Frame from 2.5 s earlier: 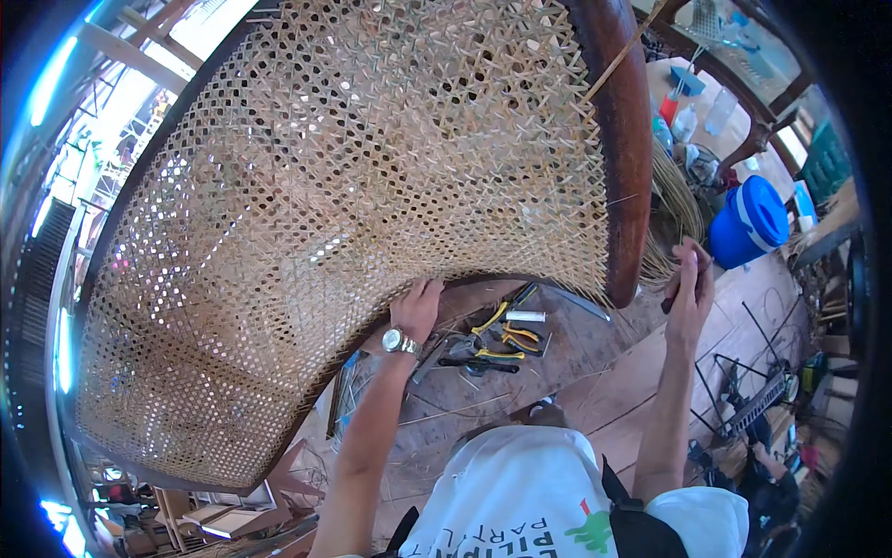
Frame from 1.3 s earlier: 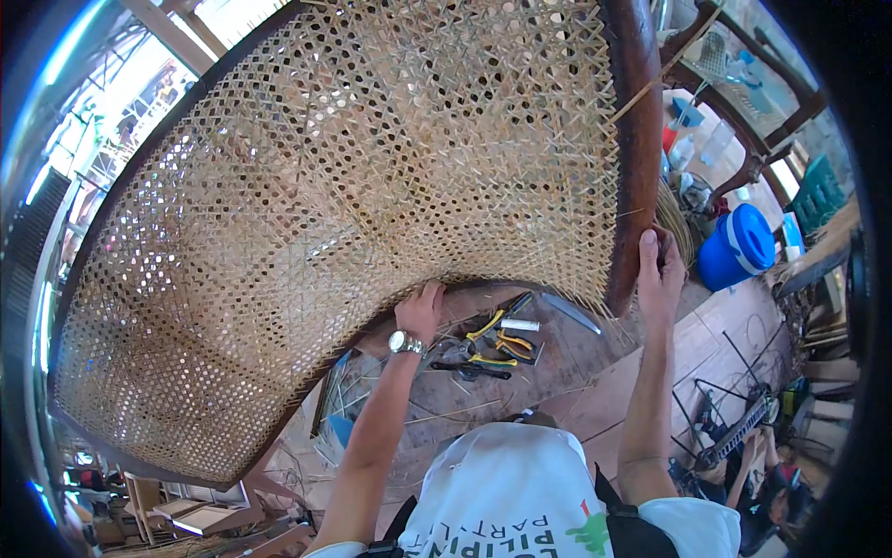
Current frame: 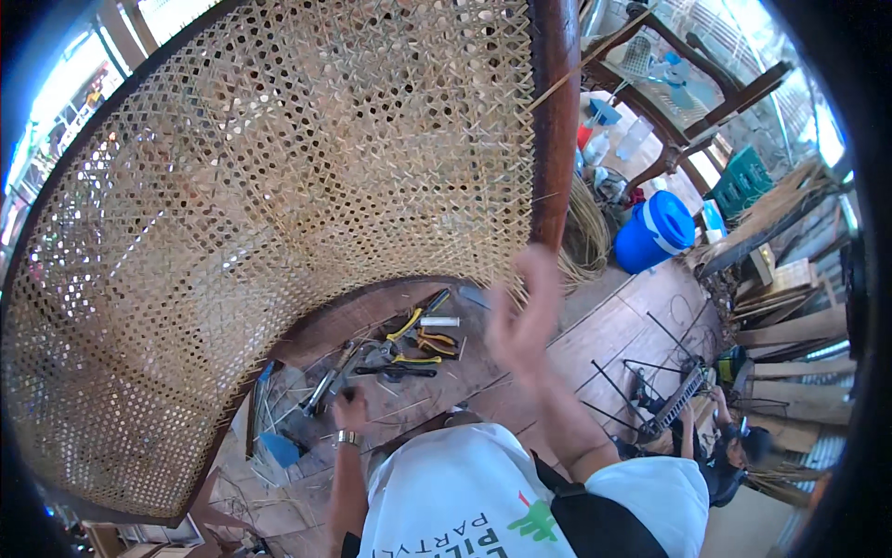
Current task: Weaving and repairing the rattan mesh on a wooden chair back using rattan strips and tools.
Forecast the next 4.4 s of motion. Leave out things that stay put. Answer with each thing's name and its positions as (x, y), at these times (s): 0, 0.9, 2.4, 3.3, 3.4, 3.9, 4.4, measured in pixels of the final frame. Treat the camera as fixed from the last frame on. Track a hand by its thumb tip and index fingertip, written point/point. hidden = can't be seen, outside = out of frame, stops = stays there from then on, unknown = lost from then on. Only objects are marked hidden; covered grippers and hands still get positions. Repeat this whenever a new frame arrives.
yellow-handled snips: (404, 342) (404, 342) hidden (572, 264) (571, 257) (556, 195) (479, 272)
short rattan strand end: (552, 89) hidden hidden (578, 109) (577, 108) (587, 107) (642, 34)
left hand: (339, 391)/(333, 397) (274, 391)/(269, 383) (287, 381)/(285, 370) (596, 82)/(578, 61) (588, 77)/(574, 58) (586, 68)/(579, 62) (603, 29)/(588, 29)
right hand: (471, 290)/(497, 258) (351, 404)/(353, 386) (379, 368)/(368, 332) (506, 325)/(537, 254) (508, 304)/(541, 236) (483, 205)/(524, 162) (391, 310)/(426, 253)

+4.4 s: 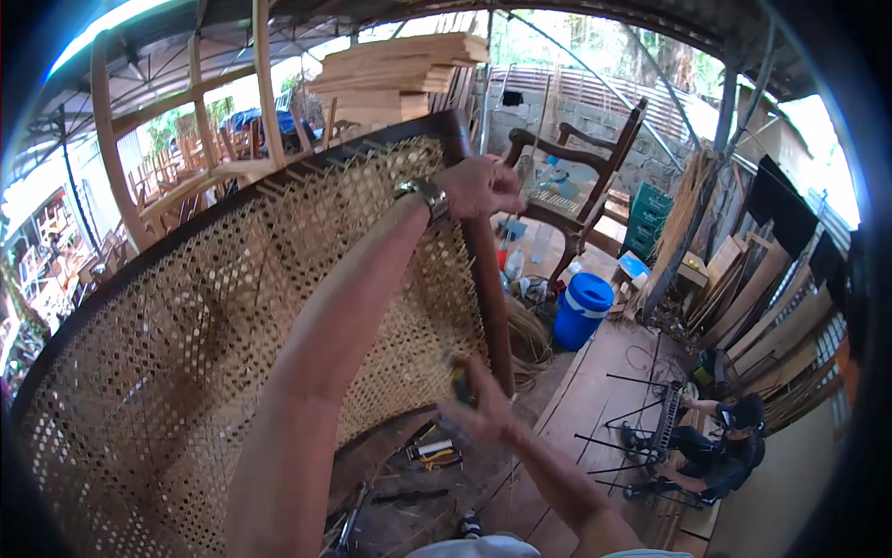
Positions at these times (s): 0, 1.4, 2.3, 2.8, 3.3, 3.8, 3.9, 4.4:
yellow-handled snips: (460, 379) (446, 437) stops
black and yellow screwdriver: (421, 432) hidden (509, 319) (497, 304) (494, 305) (508, 316) (503, 300) (500, 301)
left hand: (500, 216)/(492, 215) (358, 465)/(348, 445) (462, 278)/(483, 260) (450, 276)/(467, 266) (450, 277)/(469, 266) (466, 263)/(492, 223) (461, 267)/(491, 225) (424, 145)/(404, 113)
right hand: (422, 408)/(431, 371) (399, 441)/(398, 428) (495, 328)/(500, 312) (487, 317)/(491, 297) (486, 316)/(490, 296) (492, 326)/(496, 305) (490, 319)/(494, 294) (473, 326)/(480, 302)

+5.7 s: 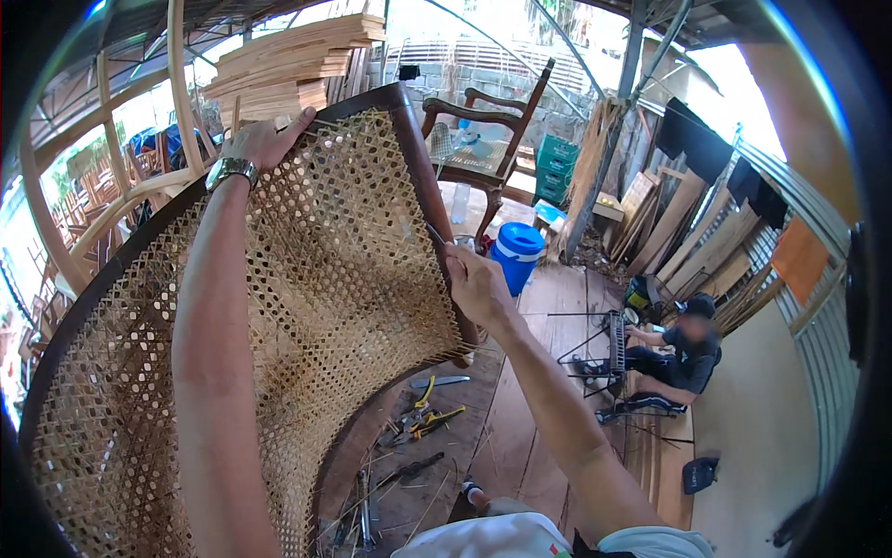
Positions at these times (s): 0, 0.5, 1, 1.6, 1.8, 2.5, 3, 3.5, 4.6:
black and yellow screwdriver: (445, 243) hidden hidden (484, 174) (498, 195) (454, 204) (454, 204) (459, 208) (459, 211)
left hand: (287, 115)/(247, 144) (279, 118)/(236, 159) (277, 118)/(237, 159) (270, 120)/(230, 128) (362, 207)/(352, 211) (411, 222)/(405, 232) (411, 219)/(399, 234) (423, 227)/(416, 221) (421, 220)/(412, 219)
right hand: (425, 264)/(422, 248) (426, 247)/(425, 244) (417, 244)/(418, 242) (443, 197)/(455, 202) (455, 206)/(449, 204) (429, 212)/(419, 205) (432, 211)/(424, 208) (438, 211)/(429, 206) (439, 212)/(432, 209)

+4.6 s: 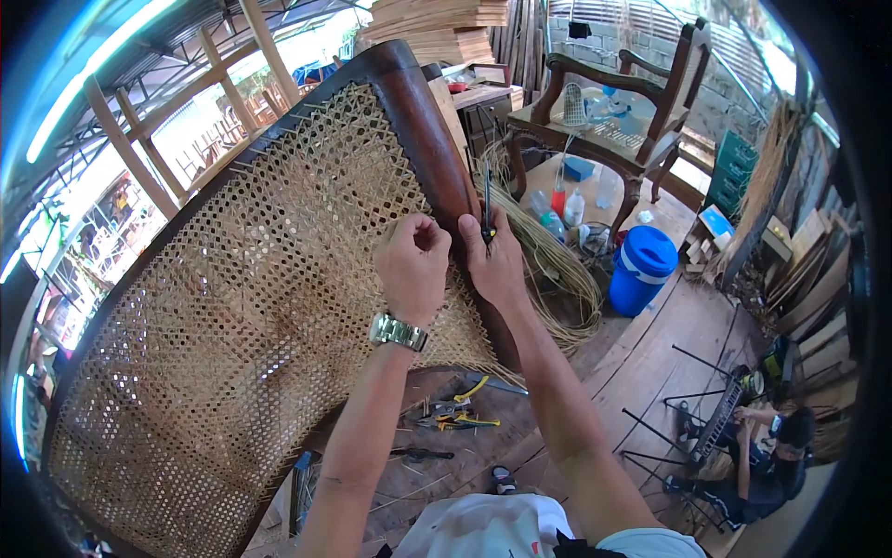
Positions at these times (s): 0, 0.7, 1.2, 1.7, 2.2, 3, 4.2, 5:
black and yellow screwdriver: (488, 220) (490, 218) (490, 220) (492, 221) (493, 220) (474, 208) (405, 273) (398, 338)
left hand: (408, 228)/(399, 226) (409, 234)/(409, 222) (402, 236)/(409, 221) (400, 237)/(409, 222) (406, 227)/(392, 222) (283, 87)/(281, 107) (255, 95)/(262, 134) (260, 100)/(259, 138)
right hand: (438, 221)/(452, 210) (442, 222)/(456, 209) (442, 221)/(456, 211) (442, 221)/(458, 213) (441, 221)/(457, 215) (411, 226)/(463, 190) (383, 275)/(376, 237) (384, 264)/(389, 232)

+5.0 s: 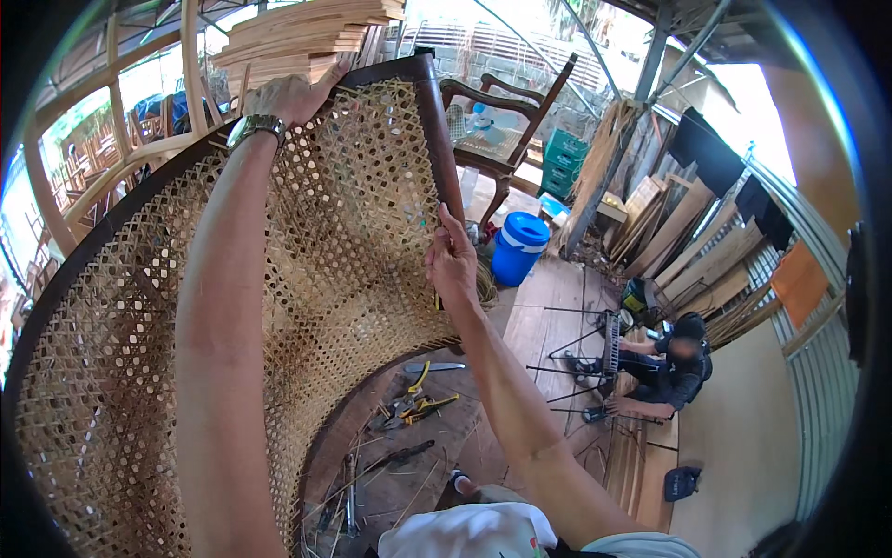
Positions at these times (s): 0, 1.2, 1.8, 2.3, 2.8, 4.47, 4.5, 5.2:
black and yellow screwdriver: (439, 290) (521, 239) (464, 186) (440, 169) hidden hidden hidden (386, 427)
left hand: (327, 70)/(279, 112) (338, 73)/(291, 106) (366, 132)/(323, 96) (423, 257)/(385, 244) (391, 288)/(349, 281) (506, 557)/(514, 554) outside/(525, 553) (461, 538)/(462, 538)
right hand: (418, 232)/(420, 206) (439, 232)/(438, 238) (443, 196)/(439, 203) (429, 189)/(417, 194) (418, 200)/(413, 190) (443, 397)/(436, 400) (436, 414)/(431, 416) (486, 466)/(480, 465)

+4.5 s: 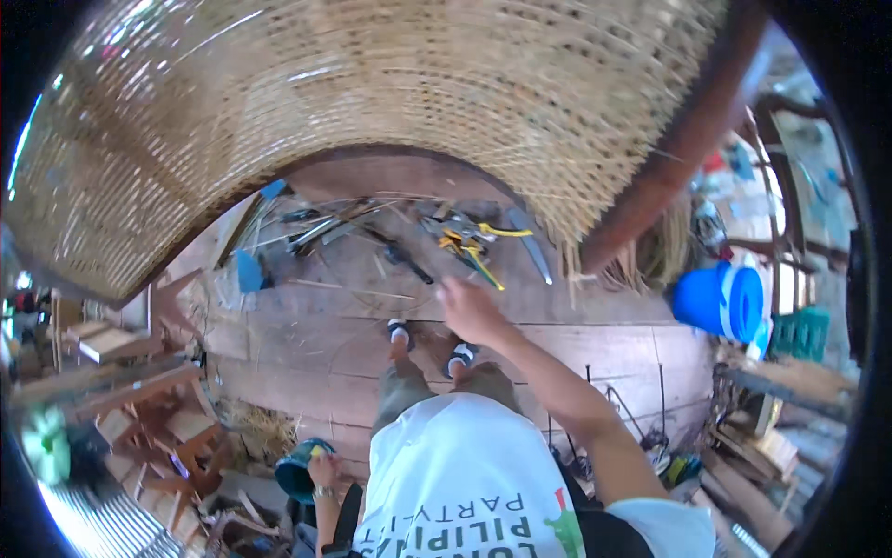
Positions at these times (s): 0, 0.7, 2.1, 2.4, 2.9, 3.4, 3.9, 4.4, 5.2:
blue plastic scoop: (249, 271) (249, 271) (249, 271) (249, 271) (240, 256) (260, 225) (269, 228) stops
thin rattan strip: hidden hidden (305, 205) (305, 205) (305, 205) (300, 191) (305, 223) (396, 275) hidden
left hand: (296, 439)/(307, 449) (312, 376)/(316, 377) (304, 380)/(292, 376) (254, 291)/(245, 287) (224, 260)/(213, 255) (241, 241)/(227, 228) (297, 229)/(308, 231) (378, 261)/(386, 266) (297, 234)/(296, 229)
right hand: (424, 294)/(423, 288) (396, 384)/(400, 376) (412, 314)/(417, 297) (399, 280)/(409, 257) (394, 276)/(401, 265) (321, 209)/(320, 200) (331, 294)/(335, 297) (398, 303)/(394, 309) (514, 411)/(515, 410)

